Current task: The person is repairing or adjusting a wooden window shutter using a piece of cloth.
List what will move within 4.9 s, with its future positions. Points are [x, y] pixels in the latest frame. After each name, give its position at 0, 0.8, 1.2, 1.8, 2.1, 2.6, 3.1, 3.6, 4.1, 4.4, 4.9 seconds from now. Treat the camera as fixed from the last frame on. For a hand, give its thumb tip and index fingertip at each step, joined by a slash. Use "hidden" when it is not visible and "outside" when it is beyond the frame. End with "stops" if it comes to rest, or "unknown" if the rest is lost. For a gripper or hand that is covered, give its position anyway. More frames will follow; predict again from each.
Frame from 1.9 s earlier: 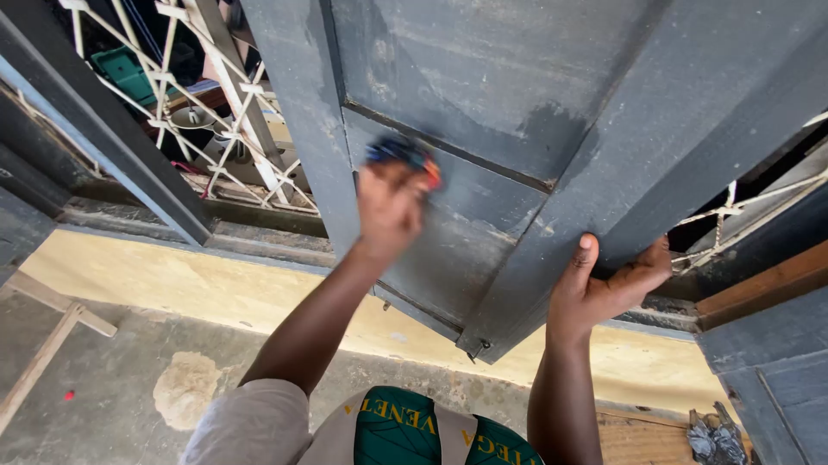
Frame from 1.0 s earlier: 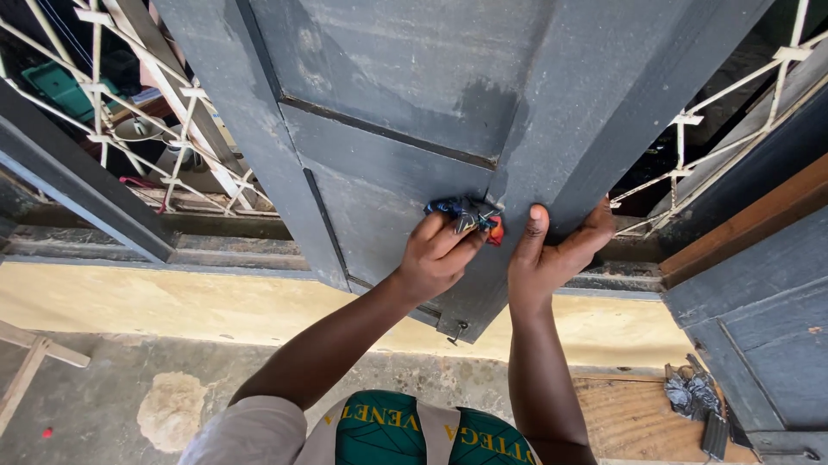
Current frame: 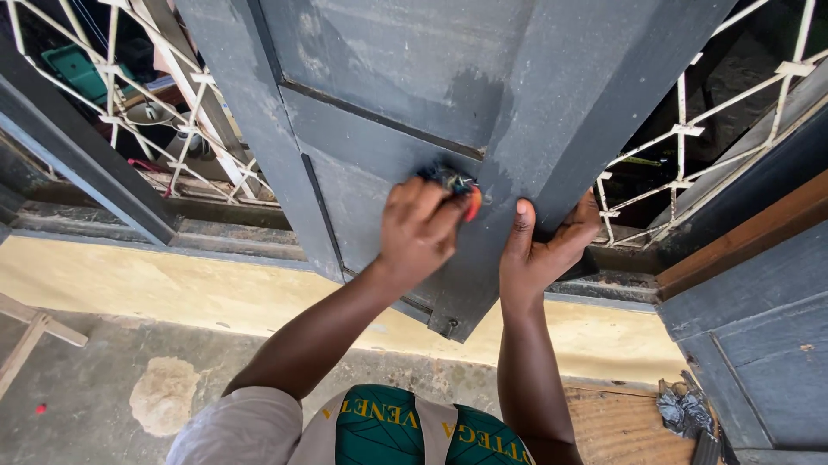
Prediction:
colorful patterned cloth: [452, 189] [453, 171] [451, 188] [421, 186] [402, 190] [429, 199] [426, 203] [463, 218] [449, 207] [440, 205] [443, 200]
gray wooden window shutter: [408, 142] [417, 141] [424, 145] [418, 147] stops
left hand: [453, 215]/[474, 202] [467, 198]/[480, 178] [460, 213]/[475, 195] [427, 210]/[436, 194] [415, 215]/[418, 191] [429, 224]/[444, 209] [425, 224]/[441, 212] [456, 235]/[472, 222] [445, 225]/[461, 211] [437, 224]/[451, 210] [440, 216]/[453, 207]
right hand: [523, 204]/[578, 190] [524, 214]/[587, 197] [534, 209]/[600, 190] [538, 209]/[596, 194] [534, 213]/[592, 200] [533, 205]/[596, 191] [534, 208]/[598, 189] [531, 207]/[598, 192] [527, 207]/[595, 189] [518, 207]/[586, 193] [523, 207]/[590, 194]

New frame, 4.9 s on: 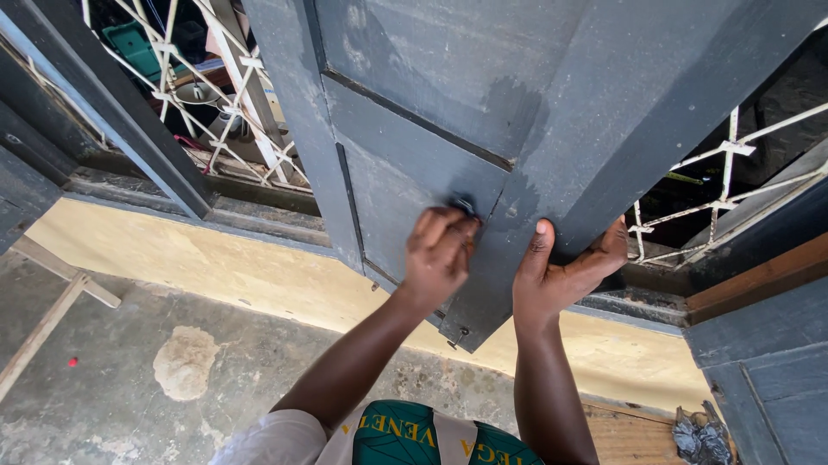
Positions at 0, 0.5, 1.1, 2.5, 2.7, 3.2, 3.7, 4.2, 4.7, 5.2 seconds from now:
colorful patterned cloth: [461, 207] [477, 217] [411, 193] [468, 218] [410, 181] [348, 192] [353, 227] [331, 258] [261, 339] [202, 429]
gray wooden window shutter: [437, 149] [442, 148] [448, 153] [465, 160] [466, 158] [465, 164] [453, 162] [431, 170] [383, 219] [331, 229]
left hand: [456, 223]/[471, 215] [462, 239]/[479, 225] [409, 204]/[415, 193] [470, 224]/[475, 223] [403, 191]/[406, 194] [331, 172]/[335, 165] [331, 206]/[338, 195] [314, 240]/[319, 229] [239, 318]/[245, 308] [176, 411]/[184, 394]
right hand: [543, 223]/[616, 218] [546, 226]/[614, 222] [553, 231]/[615, 230] [567, 241]/[633, 236] [571, 229]/[639, 228] [567, 247]/[630, 246] [552, 263]/[619, 250] [501, 300]/[571, 294] [378, 409]/[382, 424] [243, 438]/[236, 427]

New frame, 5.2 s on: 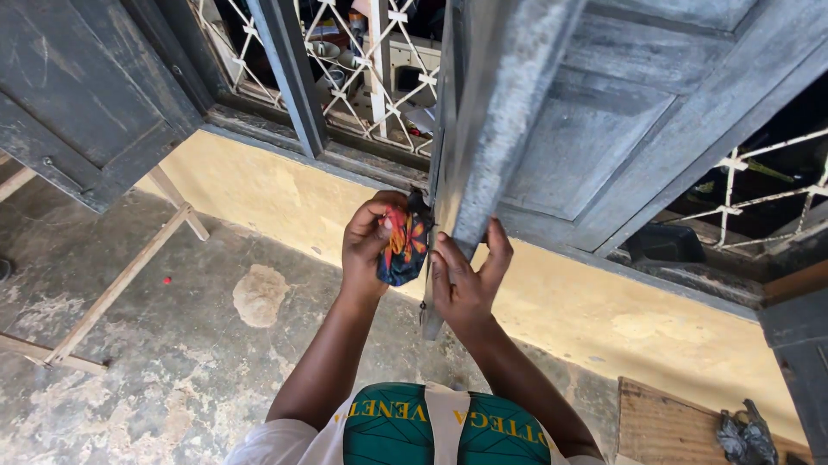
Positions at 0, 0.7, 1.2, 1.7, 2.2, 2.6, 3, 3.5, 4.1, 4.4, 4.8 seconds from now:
colorful patterned cloth: [405, 240] [494, 292] [699, 259] [791, 248] [760, 230] [707, 224] [694, 226] [719, 216] [758, 199] [751, 201] [741, 202]
gray wooden window shutter: [476, 136] [559, 159] stops
left hand: [390, 219]/[395, 208] [474, 276]/[478, 271] [673, 240]/[672, 235] [751, 223]/[748, 225] [739, 225]/[754, 214] [697, 241]/[702, 215] [695, 253]/[692, 230] [709, 249]/[717, 230] [712, 249]/[713, 230] [706, 242]/[707, 231] [696, 234]/[692, 231]
right hand: [437, 253]/[443, 236] [520, 283]/[526, 280] [737, 263]/[749, 256] [820, 273]/outside [789, 246]/[795, 242] [722, 227]/[727, 223] [694, 229]/[689, 225] [684, 229]/[685, 229] [757, 186]/[758, 182] [726, 210]/[723, 210] [692, 234]/[678, 231]

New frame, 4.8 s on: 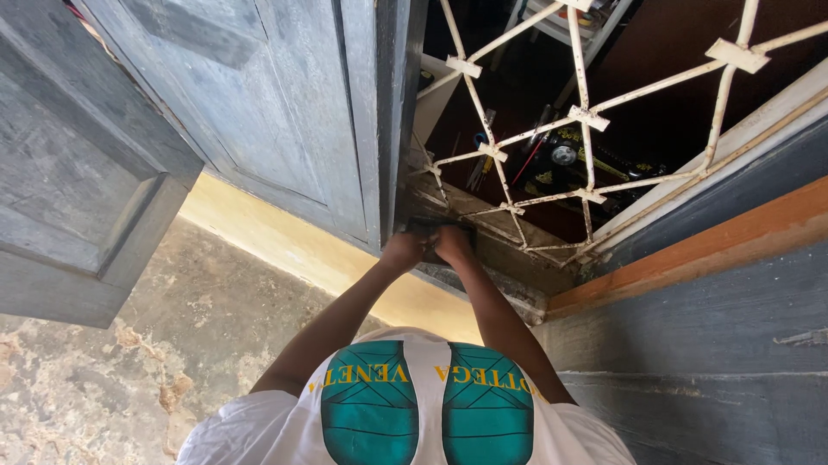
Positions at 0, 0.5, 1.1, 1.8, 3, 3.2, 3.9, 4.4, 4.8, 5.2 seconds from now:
colorful patterned cloth: [443, 223] [441, 223] [435, 241] [436, 239] hidden hidden hidden [429, 235] [407, 239] [305, 235]
left hand: [422, 247]/[424, 244] [437, 252]/[433, 236] [432, 225]/[436, 225] [431, 234]/[435, 229] [425, 241]/[422, 244] [426, 239]/[421, 242] [421, 242]/[421, 242] [431, 248]/[427, 225] [393, 232]/[399, 223] [301, 245]/[293, 240]
right hand: [439, 245]/[427, 241] [448, 204]/[449, 200] [443, 229]/[439, 233] [445, 222]/[450, 221] [424, 246]/[431, 247] [425, 245]/[431, 245] [429, 245]/[433, 242] [426, 247]/[432, 213] [415, 247]/[407, 217] [364, 222]/[367, 204]

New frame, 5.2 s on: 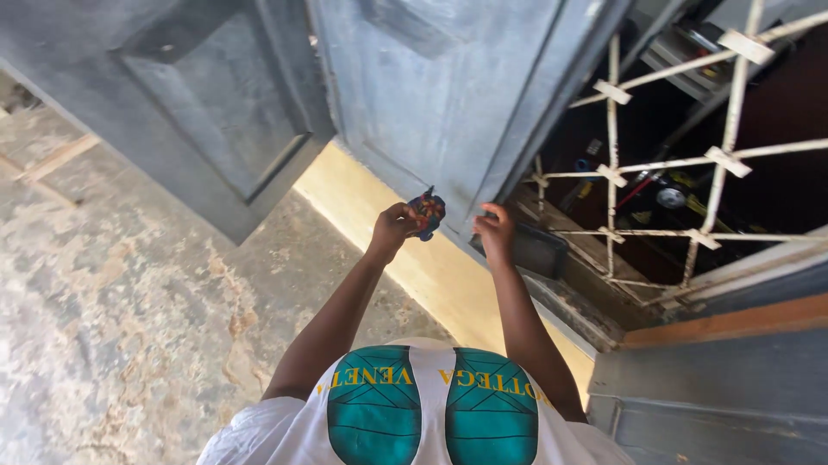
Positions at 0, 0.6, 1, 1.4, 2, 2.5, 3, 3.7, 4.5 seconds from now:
colorful patterned cloth: [426, 214] [289, 214] [217, 228] [167, 229] [76, 189] [43, 152] [25, 98] [75, 96] [156, 30]
gray wooden window shutter: [188, 84] [188, 84] [188, 84] [188, 84] [188, 84] outside outside [246, 6] outside
left hand: [419, 223]/[415, 217] [280, 225]/[275, 213] [198, 230]/[199, 231] [131, 230]/[138, 229] [50, 186]/[72, 179] [31, 140]/[62, 145] [6, 88]/[31, 88] [68, 91]/[73, 91] [154, 51]/[145, 17]
right hand: [475, 220]/[481, 205] [304, 216]/[310, 212] [231, 208]/[228, 207] [175, 196]/[187, 198] [80, 181]/[73, 169] [46, 145]/[48, 135] [52, 131]/[63, 115] [134, 136]/[159, 124] [292, 91]/[306, 85]

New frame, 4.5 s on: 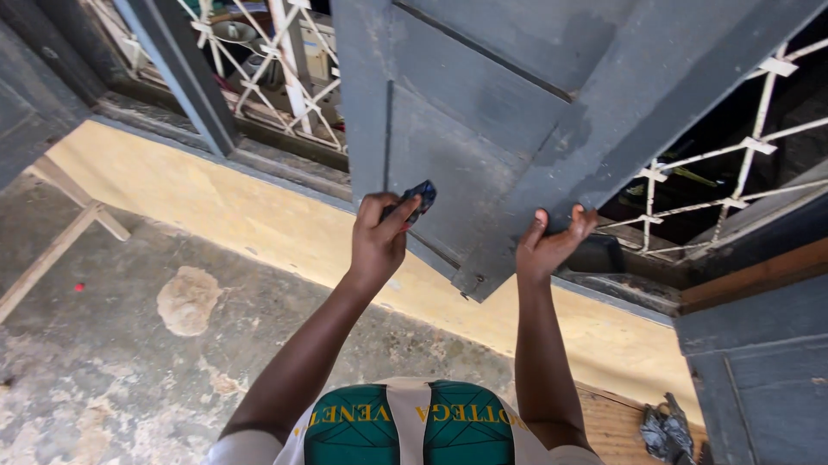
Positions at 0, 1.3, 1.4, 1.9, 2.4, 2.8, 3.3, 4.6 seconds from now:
colorful patterned cloth: [414, 203] [392, 50] [390, 49] [377, 68] [376, 77] outside [397, 1] [371, 99]
gray wooden window shutter: [492, 97] [501, 76] [503, 78] [509, 83] [525, 85] [529, 89] [529, 84] [509, 87]
left hand: [400, 221]/[414, 196] [386, 79]/[386, 35] [382, 75]/[386, 30] [368, 89]/[376, 53] [374, 102]/[375, 67] [359, 6]/outside [405, 23]/outside [416, 117]/[354, 81]
right hand: [542, 211]/[579, 207] [562, 204]/[603, 196] [562, 208]/[605, 199] [530, 178]/[541, 155] [443, 75]/[455, 45] [442, 80]/[454, 59] [445, 77]/[458, 58] [496, 74]/[503, 46]

